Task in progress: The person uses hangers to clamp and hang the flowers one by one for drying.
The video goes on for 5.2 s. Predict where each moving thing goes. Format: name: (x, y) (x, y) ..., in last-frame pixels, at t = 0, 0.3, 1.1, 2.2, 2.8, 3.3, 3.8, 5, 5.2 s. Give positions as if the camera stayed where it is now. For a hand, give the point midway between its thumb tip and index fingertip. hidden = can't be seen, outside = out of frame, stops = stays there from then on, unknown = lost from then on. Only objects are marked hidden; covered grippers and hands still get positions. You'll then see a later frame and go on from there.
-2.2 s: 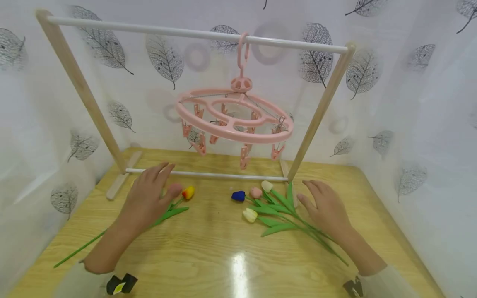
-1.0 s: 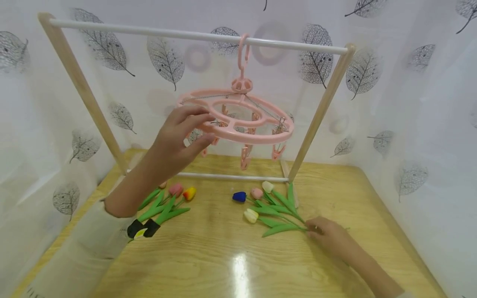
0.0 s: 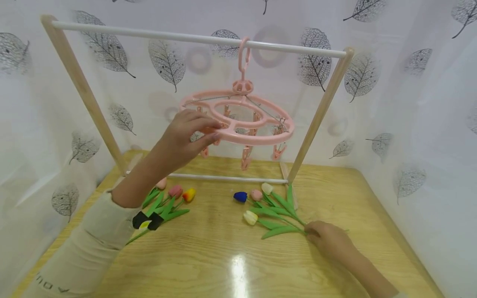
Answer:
blue tulip: (288, 218) (290, 218) (289, 213) (255, 196) (234, 201) (238, 200) (240, 205) (245, 189) (244, 188)
left hand: (220, 134) (220, 135) (219, 133) (223, 168) (241, 194) (241, 200) (243, 204) (243, 193) (243, 192)
right hand: (307, 237) (308, 236) (311, 226) (283, 205) (266, 200) (267, 198) (269, 196) (271, 170) (259, 173)

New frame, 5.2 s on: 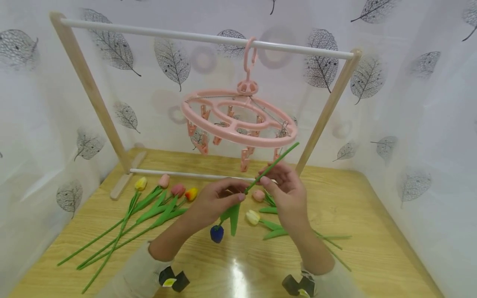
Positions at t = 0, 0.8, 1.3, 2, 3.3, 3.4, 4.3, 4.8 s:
blue tulip: (249, 189) (255, 189) (259, 190) (250, 181) (236, 170) (236, 169) (242, 168) (242, 168)
left hand: (248, 193) (251, 195) (253, 197) (245, 189) (234, 177) (234, 176) (238, 178) (238, 178)
right hand: (264, 174) (265, 176) (270, 175) (266, 171) (255, 163) (256, 163) (255, 168) (253, 168)

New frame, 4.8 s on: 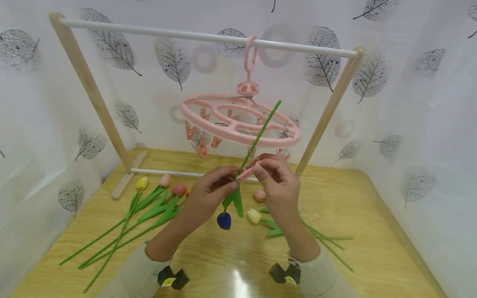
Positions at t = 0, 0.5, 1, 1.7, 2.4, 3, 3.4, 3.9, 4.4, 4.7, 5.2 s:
pale yellow tulip: (298, 233) (298, 233) (298, 233) (298, 233) (298, 233) (298, 233) (302, 235) (302, 237) (302, 238) (297, 236) (286, 232)
left hand: (239, 178) (239, 177) (230, 170) (222, 148) (227, 138) (223, 137) (221, 137) (219, 137) (218, 137) (215, 136) (212, 154)
right hand: (253, 168) (253, 162) (253, 162) (289, 177) (312, 204) (317, 232) (321, 240) (321, 244) (321, 240) (317, 235) (307, 230)

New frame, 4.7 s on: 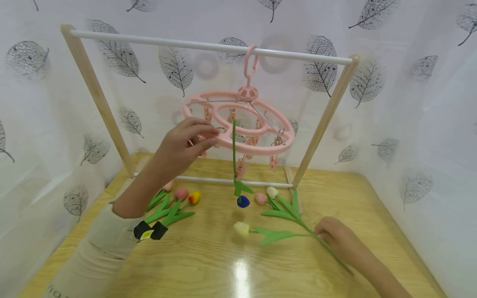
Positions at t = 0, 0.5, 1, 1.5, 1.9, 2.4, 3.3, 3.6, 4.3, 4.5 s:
pale yellow tulip: (295, 234) (284, 229) (266, 230) (254, 222) (252, 216) (255, 218) (256, 210) (255, 204) (259, 204) (260, 204)
left hand: (217, 140) (214, 156) (234, 190) (253, 211) (253, 215) (255, 218) (255, 212) (255, 205) (259, 205) (260, 206)
right hand: (316, 236) (305, 231) (285, 227) (275, 216) (276, 211) (275, 211) (281, 196) (295, 187) (273, 184) (275, 183)

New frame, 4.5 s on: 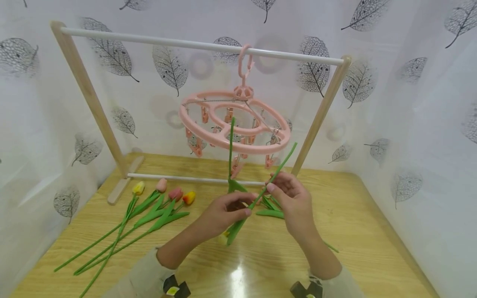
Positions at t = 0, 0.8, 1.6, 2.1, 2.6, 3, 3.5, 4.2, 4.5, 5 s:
pale yellow tulip: (253, 204) (252, 198) (252, 196) (247, 191) (241, 188) (242, 190) (243, 191) (244, 190) (243, 189) (240, 184)
left hand: (254, 206) (250, 202) (249, 200) (245, 195) (242, 189) (245, 192) (245, 192) (246, 191) (245, 189) (243, 188)
right hand: (269, 183) (282, 166) (273, 165) (266, 171) (258, 179) (260, 180) (261, 180) (259, 179) (259, 176) (260, 173)

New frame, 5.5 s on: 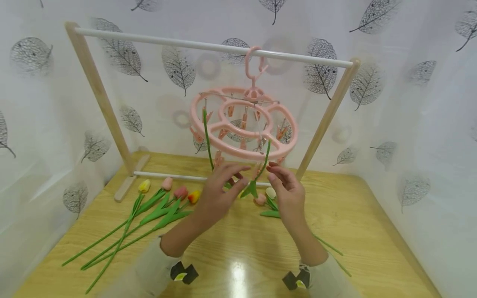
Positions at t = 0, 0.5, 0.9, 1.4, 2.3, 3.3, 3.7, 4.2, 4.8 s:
white tulip: (302, 225) (302, 225) (302, 225) (302, 225) (303, 225) (300, 215) (291, 213) (269, 207) (260, 210)
left hand: (249, 175) (244, 157) (245, 154) (237, 155) (221, 151) (224, 152) (220, 159) (261, 209) (260, 211)
right hand: (270, 173) (286, 186) (300, 198) (305, 217) (311, 235) (312, 218) (300, 213) (280, 205) (272, 203)

